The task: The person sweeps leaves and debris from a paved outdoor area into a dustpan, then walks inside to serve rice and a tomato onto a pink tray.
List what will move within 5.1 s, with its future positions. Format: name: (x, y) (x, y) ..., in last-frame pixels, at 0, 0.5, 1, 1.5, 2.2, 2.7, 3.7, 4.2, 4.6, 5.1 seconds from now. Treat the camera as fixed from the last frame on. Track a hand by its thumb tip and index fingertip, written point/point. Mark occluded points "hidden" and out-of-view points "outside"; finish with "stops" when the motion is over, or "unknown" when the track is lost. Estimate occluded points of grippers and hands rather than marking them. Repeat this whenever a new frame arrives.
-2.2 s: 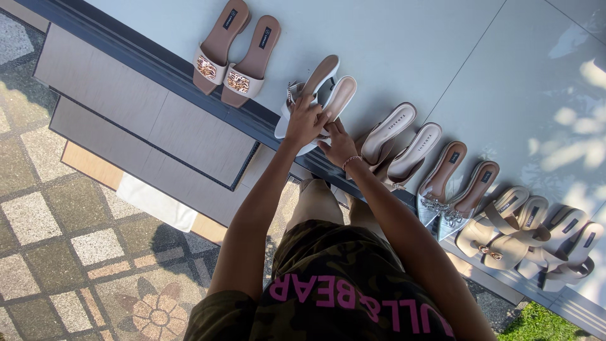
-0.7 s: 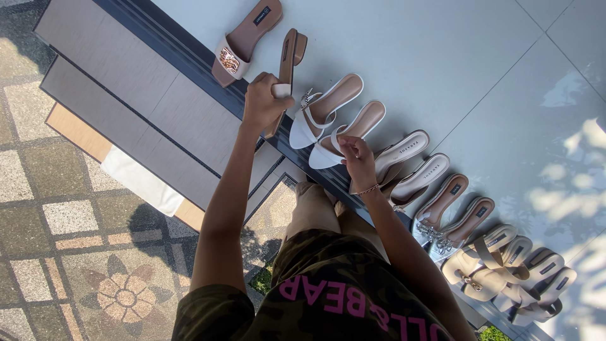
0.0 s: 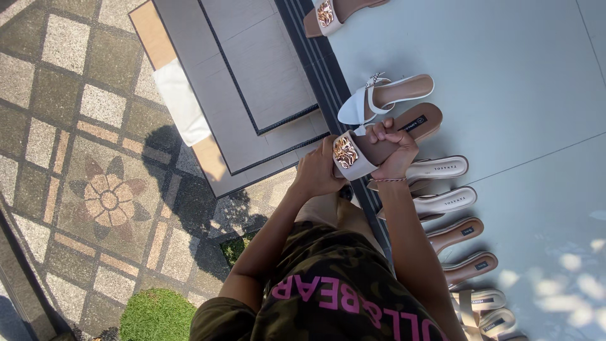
brown slide sandal with gold ornament: (383, 142) (377, 58) (363, 52) (372, 38) (423, 80) hidden hidden hidden hidden hidden
brown slide sandal with gold ornament: (341, 11) (341, 11) (352, 8) (354, 2) (418, 53) hidden hidden hidden hidden hidden
left hand: (346, 177)/(337, 139) (338, 111)/(327, 52) (324, 51)/(335, 20) (337, 53)/(338, 14) (447, 248)/(479, 239) (443, 326)/(469, 318) outside outside outside outside
right hand: (392, 135)/(389, 127) (373, 80)/(369, 75) (362, 68)/(360, 72) (361, 70)/(383, 65) (453, 277)/(460, 276) outside outside outside outside outside

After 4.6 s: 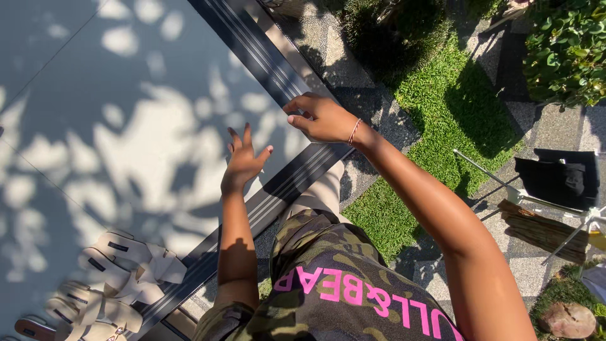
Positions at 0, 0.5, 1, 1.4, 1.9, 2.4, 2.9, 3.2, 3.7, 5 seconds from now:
left hand: (272, 148)/(247, 124) (319, 73)/(285, 50) (293, 35)/(258, 42) outside outside outside outside outside outside outside
right hand: (292, 120)/(288, 110) (323, 46)/(318, 47) outside outside outside outside outside outside outside outside

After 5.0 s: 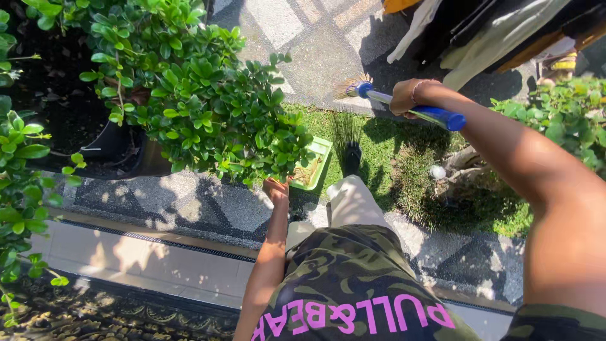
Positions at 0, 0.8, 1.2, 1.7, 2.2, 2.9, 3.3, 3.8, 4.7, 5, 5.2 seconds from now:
blue-handled broom: (393, 101) (395, 66) (427, 47) outside outside outside outside outside outside outside outside
green dustpan with orange handle: (309, 164) (302, 140) (303, 134) (306, 89) (308, 86) outside outside outside outside outside outside
pile of dry leaves and petals: (304, 171) (296, 146) (301, 126) (308, 101) (307, 101) outside outside outside outside outside outside
left hand: (281, 167)/(282, 173) (312, 108)/(316, 115) (303, 121)/(294, 130) (295, 85)/(295, 93) (290, 42)/(295, 52) outside outside outside outside outside outside
right hand: (403, 111)/(409, 117) (401, 60)/(405, 59) (449, 20)/(446, 26) outside outside outside outside outside outside outside outside

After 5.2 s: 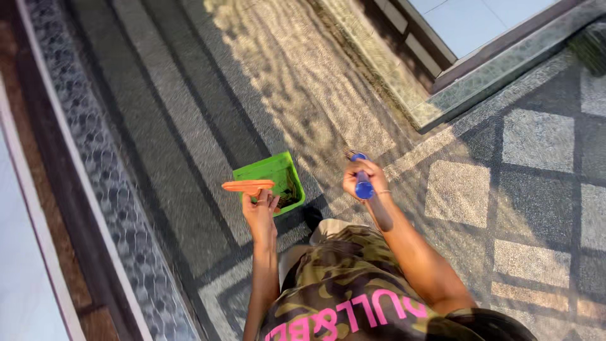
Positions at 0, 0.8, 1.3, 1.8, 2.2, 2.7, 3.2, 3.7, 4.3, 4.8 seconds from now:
blue-handled broom: (361, 174) outside outside outside outside outside outside outside outside outside
green dustpan with orange handle: (271, 184) outside outside outside outside outside outside outside outside outside
pile of dry leaves and petals: (286, 196) outside outside outside outside outside outside outside outside outside
left hand: (264, 189)/(260, 187) outside outside outside outside outside outside outside outside outside
right hand: (362, 157)/(364, 163) outside outside outside outside outside outside outside outside outside

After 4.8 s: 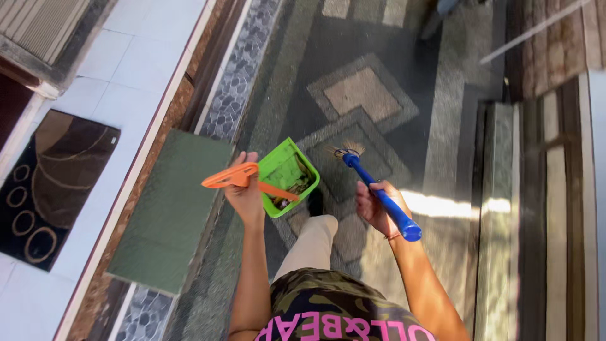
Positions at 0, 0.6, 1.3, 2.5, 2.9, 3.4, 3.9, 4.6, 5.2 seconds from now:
blue-handled broom: (371, 186) (390, 25) outside outside outside outside outside outside outside
green dustpan with orange handle: (285, 177) (325, 14) outside outside outside outside outside outside outside
pile of dry leaves and petals: (292, 190) (326, 24) outside outside outside outside hidden hidden outside
left hand: (258, 165)/(245, 152) outside outside outside outside outside outside outside outside
right hand: (375, 187)/(361, 185) (390, 40)/(383, 42) outside outside outside outside outside outside outside

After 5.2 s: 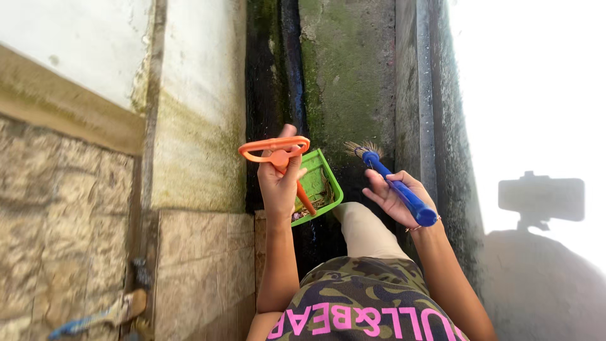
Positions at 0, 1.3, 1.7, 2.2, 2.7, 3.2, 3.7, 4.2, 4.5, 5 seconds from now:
blue-handled broom: (390, 180) outside outside outside stops
green dustpan with orange handle: (310, 188) outside outside outside outside outside outside outside outside outside
pile of dry leaves and petals: (314, 201) outside outside outside outside outside outside outside stops
left hand: (297, 153)/(285, 137) outside outside outside outside outside outside outside outside outside
right hand: (392, 176)/(382, 177) outside outside outside outside outside outside outside outside outside

